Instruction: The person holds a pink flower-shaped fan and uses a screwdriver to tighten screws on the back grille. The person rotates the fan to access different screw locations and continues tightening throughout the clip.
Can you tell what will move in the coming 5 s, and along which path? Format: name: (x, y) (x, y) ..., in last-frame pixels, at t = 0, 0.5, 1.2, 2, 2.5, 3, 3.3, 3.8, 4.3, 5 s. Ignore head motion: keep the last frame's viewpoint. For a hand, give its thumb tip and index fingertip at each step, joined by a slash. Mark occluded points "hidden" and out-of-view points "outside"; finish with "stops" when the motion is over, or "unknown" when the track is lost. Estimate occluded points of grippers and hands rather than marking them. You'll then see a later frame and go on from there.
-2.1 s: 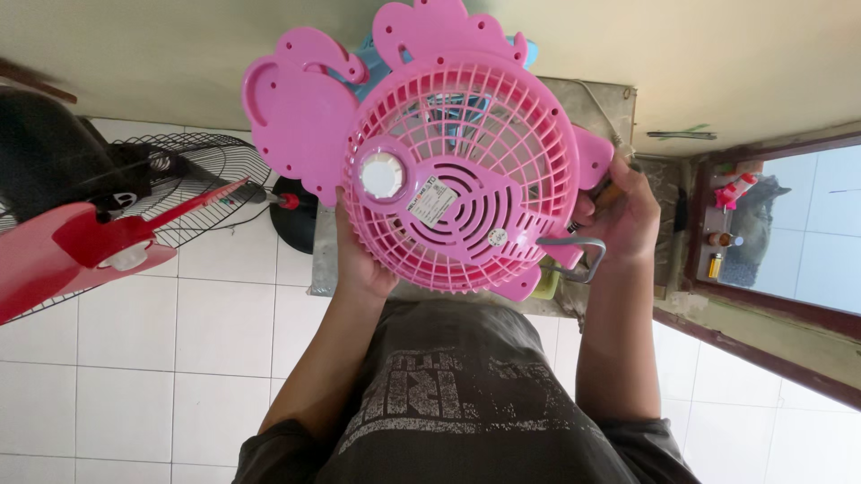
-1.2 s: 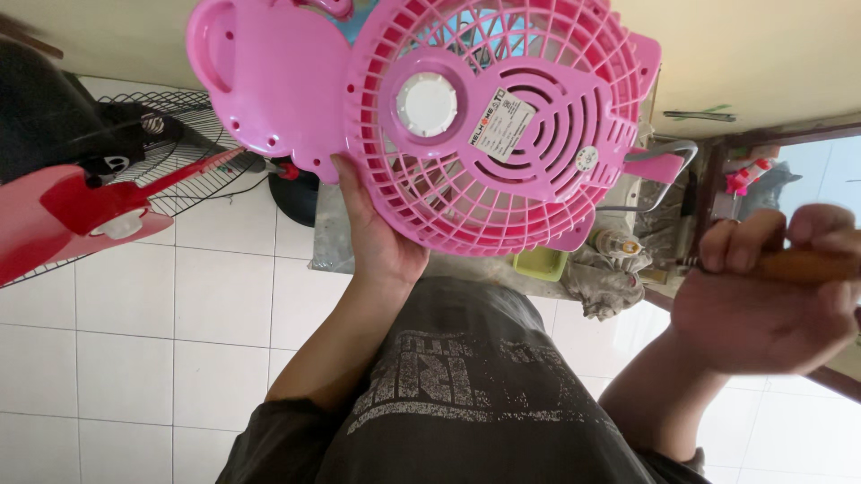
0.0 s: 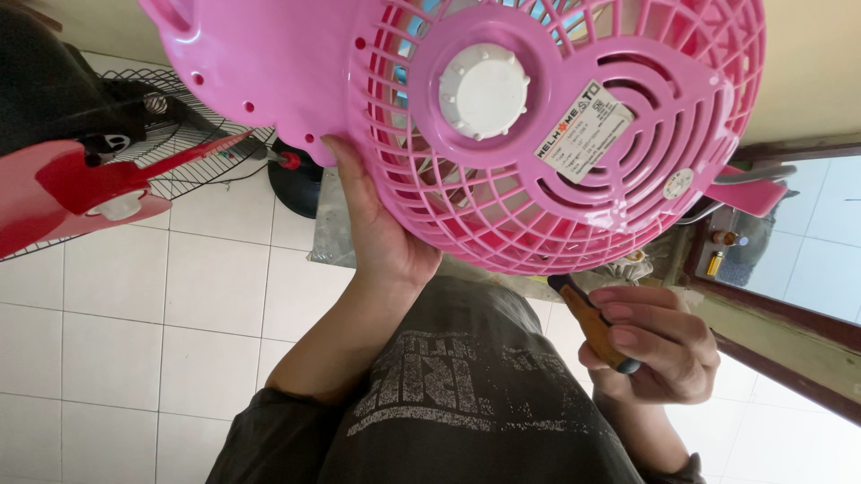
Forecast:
pink plastic fan: (518, 105) (519, 100) (533, 99) (516, 92) (523, 101) (526, 107) (526, 108) (534, 113) (541, 119) (546, 118)
orange and black screwdriver: (588, 317) (590, 309) (593, 309) (601, 304) (599, 312) (601, 317) (604, 330) (610, 345) (609, 349) (614, 335)
left hand: (325, 145)/(403, 95) (328, 147)/(403, 97) (345, 147)/(415, 98) (333, 146)/(405, 94) (327, 150)/(397, 96) (331, 150)/(402, 98) (330, 145)/(402, 96) (324, 147)/(403, 107) stops
right hand: (582, 352)/(620, 329) (584, 346)/(632, 333) (595, 341)/(627, 336) (601, 371)/(634, 344) (617, 364)/(623, 358) (603, 358)/(617, 355) (591, 381)/(613, 392) (610, 385)/(654, 392) (582, 389)/(634, 405) (599, 361)/(653, 376)

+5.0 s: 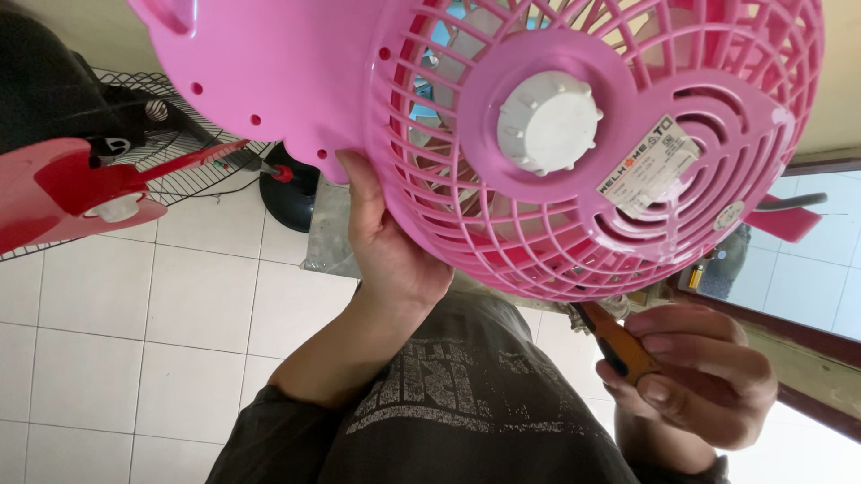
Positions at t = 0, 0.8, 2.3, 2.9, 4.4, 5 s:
pink plastic fan: (549, 132) (537, 122) (530, 121) (523, 117) (443, 134) (444, 137)
orange and black screwdriver: (612, 339) (616, 323) (591, 329) (619, 340) (567, 276) (565, 279)
left hand: (339, 158)/(416, 116) (335, 147)/(411, 111) (337, 148)/(409, 112) (338, 146)/(415, 105) (372, 177)/(404, 155) (371, 175)/(405, 149)
right hand: (598, 365)/(650, 378) (633, 358)/(671, 357) (584, 371)/(610, 378) (626, 397)/(671, 406) (565, 278)/(578, 273) (564, 278)/(577, 272)

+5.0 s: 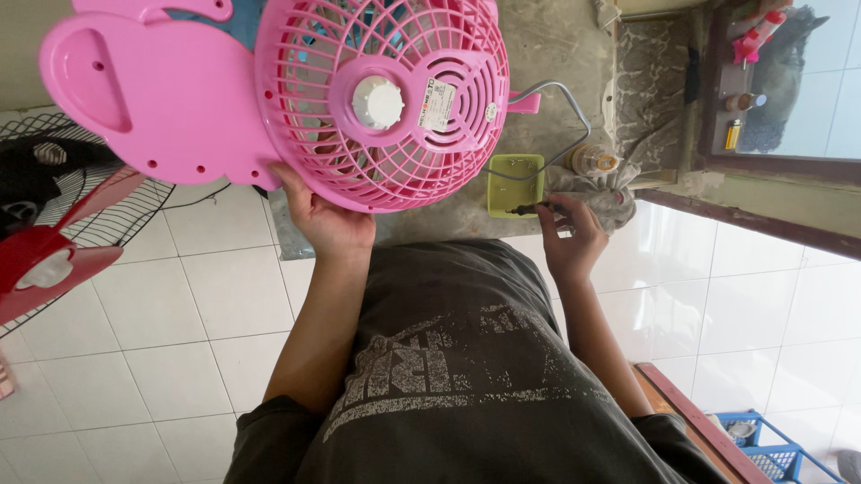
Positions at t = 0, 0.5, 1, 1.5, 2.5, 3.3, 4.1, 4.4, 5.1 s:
pink plastic fan: (343, 94) (341, 96) (332, 98) (337, 85) (348, 88) (432, 52) (390, 81) (410, 59) (460, 25)
orange and black screwdriver: (541, 210) (558, 200) (571, 196) (645, 172) (577, 105) hidden (547, 132) (566, 132) (535, 184)
left hand: (271, 170)/(305, 123) (270, 173)/(305, 129) (259, 174)/(296, 130) (219, 155)/(265, 100) (193, 135)/(253, 83) (253, 141)/(247, 36) (222, 97)/(276, 60) (237, 27)/(303, 9) (250, 32)/outside
right hand: (540, 208)/(553, 199) (554, 201)/(564, 194) (600, 192)/(608, 189) (719, 148)/(703, 139) (564, 88)/(542, 71) (536, 82)/(520, 58) (566, 82)/(545, 39) (568, 54)/(551, 31) (565, 127)/(556, 98)

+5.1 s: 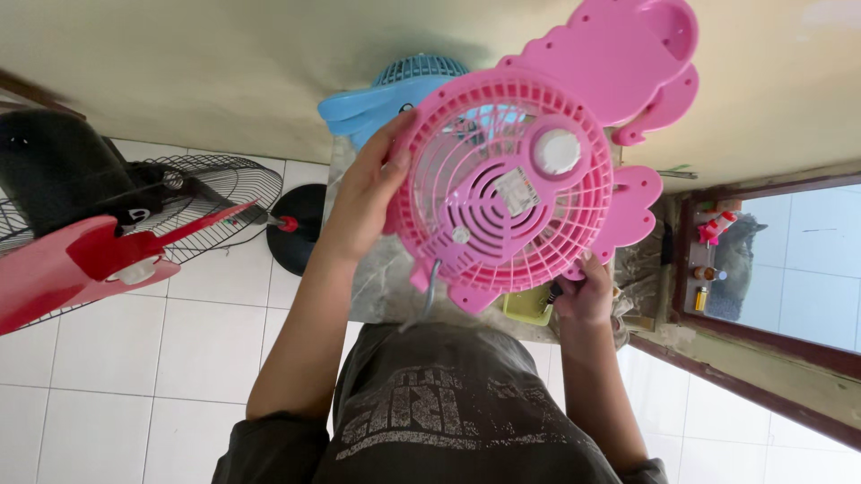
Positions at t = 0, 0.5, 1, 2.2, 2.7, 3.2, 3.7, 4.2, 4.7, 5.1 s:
pink plastic fan: (525, 168) (577, 142) (554, 143) (540, 150) (526, 153) (515, 166) (515, 169) (515, 172) (516, 167) (512, 165)
orange and black screwdriver: (556, 289) (544, 296) (549, 299) (563, 300) (637, 297) (580, 363) (557, 352) (543, 347) (559, 341) (562, 333)
left hand: (405, 148)/(413, 111) (449, 303)/(448, 290) (451, 256)/(443, 189) (377, 192)/(431, 173) (352, 195)/(403, 166) (345, 204)/(393, 172) (336, 211)/(386, 178) (333, 212)/(378, 180) (343, 213)/(389, 180) (347, 217)/(395, 184)
right hand: (585, 249)/(579, 228) (601, 256)/(579, 244) (595, 261)/(572, 260) (605, 263)/(587, 248) (720, 307)/(666, 286) (595, 406)/(636, 393) (560, 402)/(589, 387) (544, 387)/(563, 370) (559, 382)/(605, 363) (563, 355)/(599, 346)

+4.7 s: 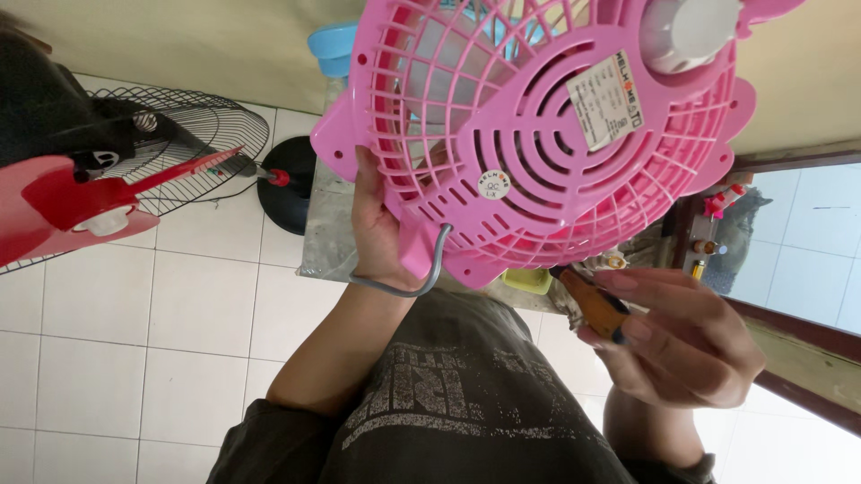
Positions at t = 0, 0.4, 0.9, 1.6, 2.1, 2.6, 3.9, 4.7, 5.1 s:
pink plastic fan: (554, 110) (551, 107) (549, 98) (535, 96) (532, 89) (537, 94) (535, 95) (545, 99) (541, 100)
orange and black screwdriver: (591, 302) (595, 295) (598, 282) (598, 279) (601, 271) (618, 271) (613, 273) (618, 281) (609, 276)
left hand: (356, 151)/(409, 117) (360, 155)/(415, 121) (363, 157)/(419, 119) (359, 159)/(411, 118) (365, 166)/(415, 125) (359, 173)/(406, 131) (363, 168)/(411, 132) (362, 172)/(408, 132) (362, 176)/(405, 135)
right hand: (588, 345)/(641, 328) (593, 318)/(637, 309) (584, 323)/(644, 301) (583, 324)/(634, 305) (608, 296)/(638, 289) (631, 295)/(663, 295) (623, 300)/(656, 291) (631, 307)/(669, 294) (616, 312)/(644, 292)

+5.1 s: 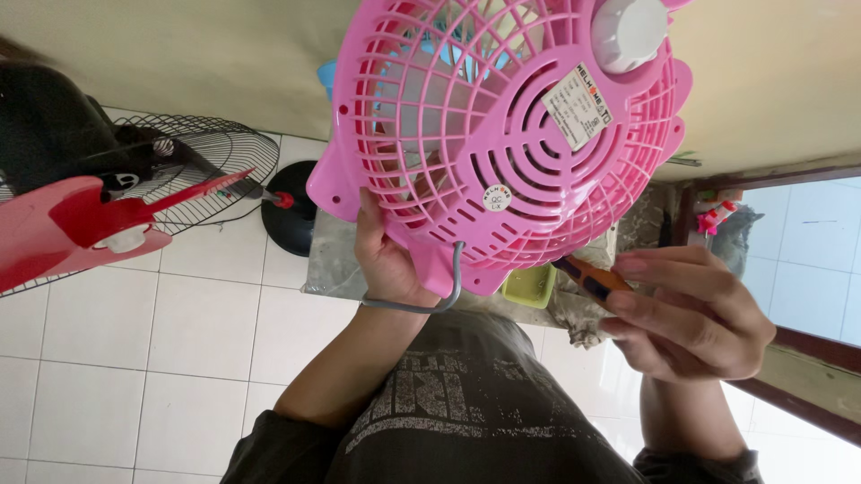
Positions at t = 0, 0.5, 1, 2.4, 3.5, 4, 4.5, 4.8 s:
orange and black screwdriver: (592, 278) (599, 280) (610, 284) (600, 294) (613, 295) (620, 292) (613, 301) (625, 297)
right hand: (600, 312)/(625, 291) (633, 298)/(637, 293) (631, 306)/(664, 292) (604, 314)/(631, 313) (607, 330)/(656, 317) (624, 331)/(665, 316) (632, 347)/(655, 331) (632, 326)/(667, 317)

